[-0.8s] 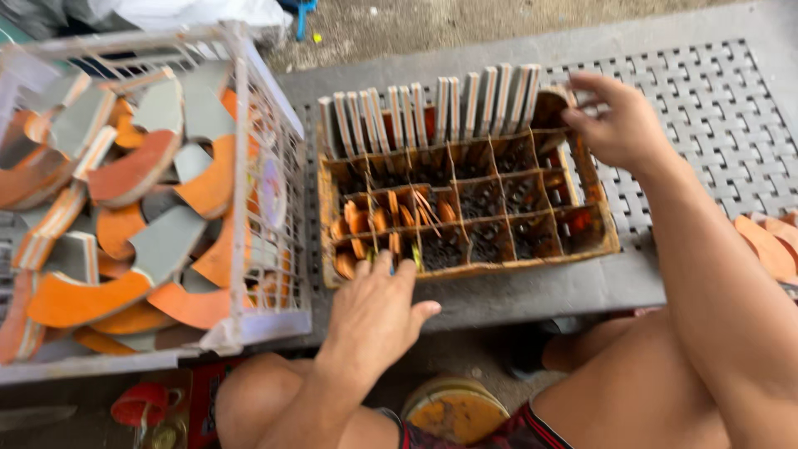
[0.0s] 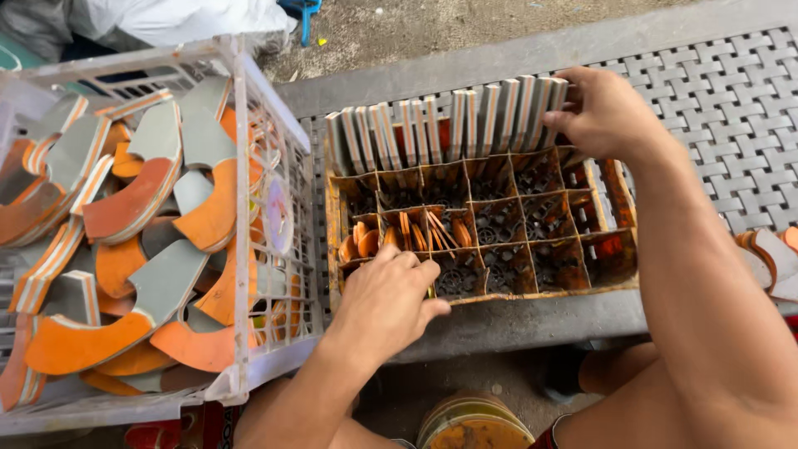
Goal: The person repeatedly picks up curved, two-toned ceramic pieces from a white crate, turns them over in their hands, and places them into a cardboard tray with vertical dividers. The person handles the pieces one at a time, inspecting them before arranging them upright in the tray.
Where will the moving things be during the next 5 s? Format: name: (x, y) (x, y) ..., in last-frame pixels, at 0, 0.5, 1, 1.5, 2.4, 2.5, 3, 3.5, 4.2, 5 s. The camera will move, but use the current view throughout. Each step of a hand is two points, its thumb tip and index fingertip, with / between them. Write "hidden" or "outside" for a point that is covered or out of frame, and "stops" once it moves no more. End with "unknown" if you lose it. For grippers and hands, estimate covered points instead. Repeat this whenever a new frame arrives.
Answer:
gray curved layered piece: (554, 110) (549, 112) (563, 111) (385, 193) (395, 211) (394, 211) (399, 212) (388, 206) (389, 218) (439, 245)
thin orange curved piece: (461, 232) (461, 232) (461, 232) (461, 232) (461, 232) (461, 232) hidden hidden (463, 231) (411, 275)
left hand: (451, 317)/(431, 280) (455, 312)/(441, 308) (464, 282)/(436, 236) (388, 233)/(379, 215) (391, 244)/(386, 226) (391, 243)/(386, 225) (397, 243)/(389, 225) (390, 242)/(386, 225) (399, 247)/(407, 224) (438, 286)/(434, 253)
right hand: (547, 122)/(550, 93) (559, 88)/(558, 75) (547, 84)/(595, 89) (457, 242)/(448, 221) (486, 228)/(454, 225) (481, 226)/(456, 222) (454, 238)/(438, 222) (454, 232)/(441, 215) (483, 219)/(470, 185) (438, 281)/(422, 252)

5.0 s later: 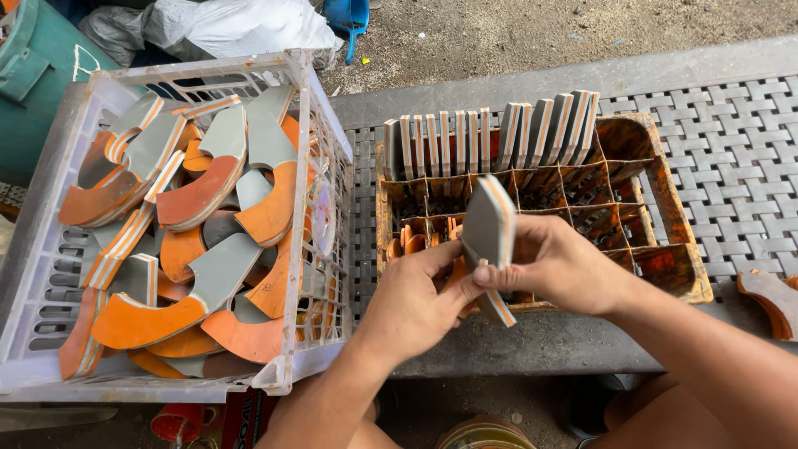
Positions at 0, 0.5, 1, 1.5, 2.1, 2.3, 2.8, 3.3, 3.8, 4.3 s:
gray curved layered piece: (489, 243) (556, 211) (539, 221) (543, 215) (538, 214) (529, 204) (522, 209) (525, 202) (476, 202) (495, 215)
thin orange curved piece: (459, 271) (490, 261) (478, 246) (481, 243) (480, 245) (485, 237) (482, 239) (487, 237) (470, 232) hidden
left hand: (489, 282)/(483, 251) (486, 271)/(486, 266) (501, 269)/(474, 240) (499, 263)/(475, 244) (501, 270)/(476, 250) (496, 267)/(481, 248) (487, 265)/(476, 251) (506, 285)/(482, 245) (474, 274)/(467, 245) (498, 283)/(483, 261)
right hand: (488, 278)/(470, 249) (532, 245)/(504, 214) (495, 249)/(496, 212) (498, 250)/(492, 218) (493, 248)/(491, 220) (496, 242)/(493, 218) (493, 243)/(493, 218) (494, 235)/(498, 210) (503, 222)/(498, 209) (514, 230)/(496, 223)

